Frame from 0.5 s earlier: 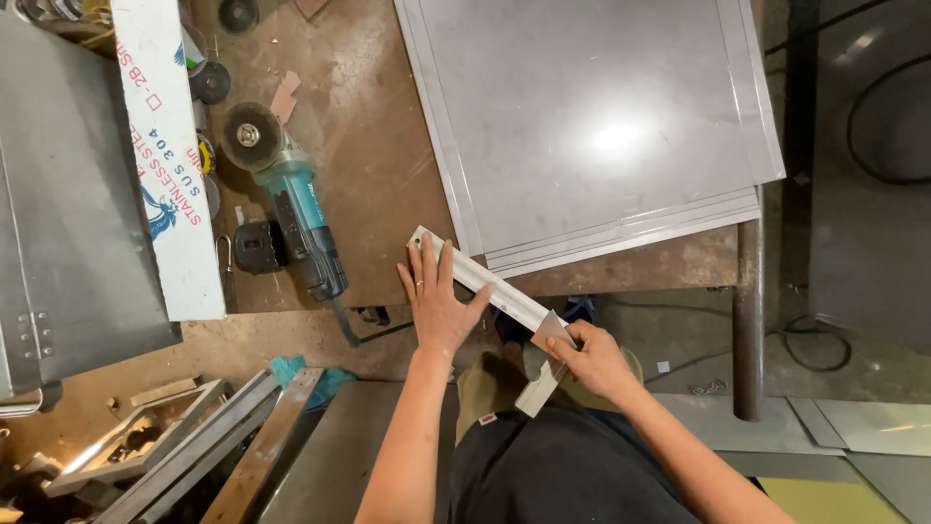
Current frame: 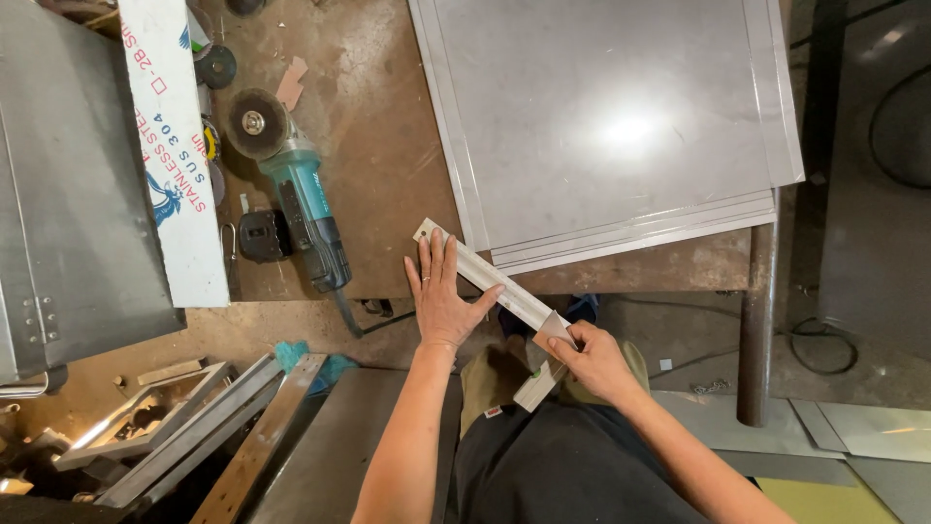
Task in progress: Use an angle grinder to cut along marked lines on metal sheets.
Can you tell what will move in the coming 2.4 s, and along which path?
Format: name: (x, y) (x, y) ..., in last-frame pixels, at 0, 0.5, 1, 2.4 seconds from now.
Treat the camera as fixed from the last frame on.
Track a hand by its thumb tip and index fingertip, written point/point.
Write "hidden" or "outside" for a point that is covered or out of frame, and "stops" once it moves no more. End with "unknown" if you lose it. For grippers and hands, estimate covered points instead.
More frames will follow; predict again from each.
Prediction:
small flat metal scribing piece: (554, 330) (552, 330) (487, 250) (560, 304)
right hand: (551, 340)/(560, 348) (553, 340)/(561, 348) (495, 260)/(506, 261) (564, 311)/(573, 311)

